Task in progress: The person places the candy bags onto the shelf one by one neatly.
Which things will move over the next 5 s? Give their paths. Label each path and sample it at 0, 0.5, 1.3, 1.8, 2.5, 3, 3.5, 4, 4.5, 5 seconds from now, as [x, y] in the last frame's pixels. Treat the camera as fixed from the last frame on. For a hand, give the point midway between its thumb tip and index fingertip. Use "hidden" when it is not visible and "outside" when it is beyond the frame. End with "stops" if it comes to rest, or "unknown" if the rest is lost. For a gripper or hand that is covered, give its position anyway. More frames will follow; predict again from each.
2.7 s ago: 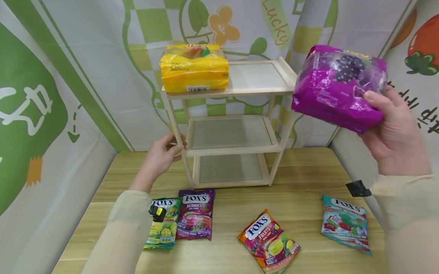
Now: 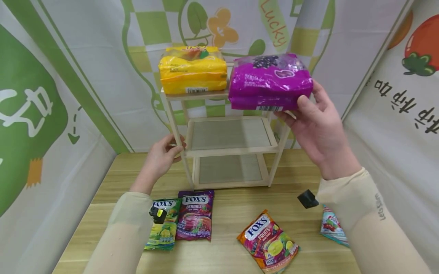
large purple grape candy bag: [270, 81] [269, 81] [268, 81] [268, 81] [268, 79] [266, 78] [266, 78] [265, 77] [265, 74] [264, 72]
right hand: [291, 85] [286, 90] [288, 89] [278, 97] [263, 103] [261, 105] [260, 106] [260, 104] [260, 99] [259, 95]

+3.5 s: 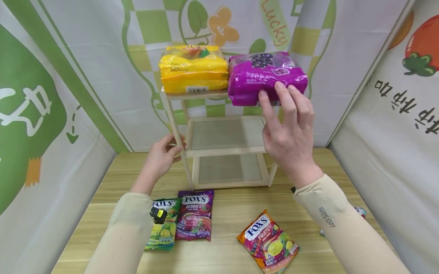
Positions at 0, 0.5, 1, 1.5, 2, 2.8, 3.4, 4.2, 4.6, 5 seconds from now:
large purple grape candy bag: [267, 78] [267, 76] [266, 74] [265, 71] [263, 69] stops
right hand: [261, 106] [261, 104] [261, 99] [260, 95] [256, 94] [246, 95] [247, 95] [248, 95] [249, 95] [260, 91]

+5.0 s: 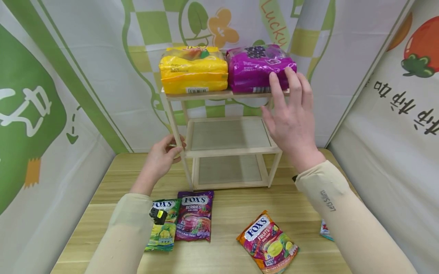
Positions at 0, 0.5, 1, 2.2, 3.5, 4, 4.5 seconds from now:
right hand: [260, 92] [282, 93] [290, 102] [272, 133] stops

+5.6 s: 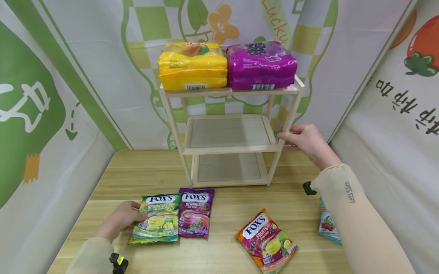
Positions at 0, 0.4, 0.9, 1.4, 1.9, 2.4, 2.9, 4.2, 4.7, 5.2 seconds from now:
green Fox's candy bag: [157, 218] [158, 217] [160, 213] [163, 210] [166, 209] [172, 207] [177, 204] [191, 192] [197, 185] [203, 176]
left hand: [141, 209] [142, 205] [145, 200] [150, 196] [154, 193] [159, 189] [164, 186] [176, 174] [182, 167] [185, 159]

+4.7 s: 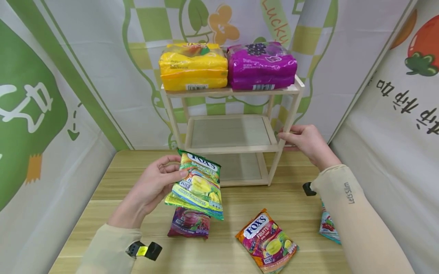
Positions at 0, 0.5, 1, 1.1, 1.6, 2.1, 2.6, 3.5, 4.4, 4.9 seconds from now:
green Fox's candy bag: [198, 184] [204, 176] [207, 170] [207, 169] [207, 165] [207, 162] [208, 161] [208, 157] [208, 152] [206, 150]
left hand: [183, 166] [186, 159] [187, 154] [187, 153] [187, 151] [187, 149] [186, 149] [181, 149] [178, 152] [185, 156]

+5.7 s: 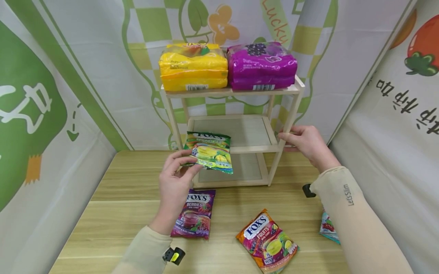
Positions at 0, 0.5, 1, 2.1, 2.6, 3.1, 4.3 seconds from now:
green Fox's candy bag: [209, 151] [209, 151] [210, 150] [209, 144] [208, 141] [207, 138] [206, 134]
left hand: [194, 163] [196, 165] [199, 165] [200, 158] [199, 155] [197, 153] [197, 148]

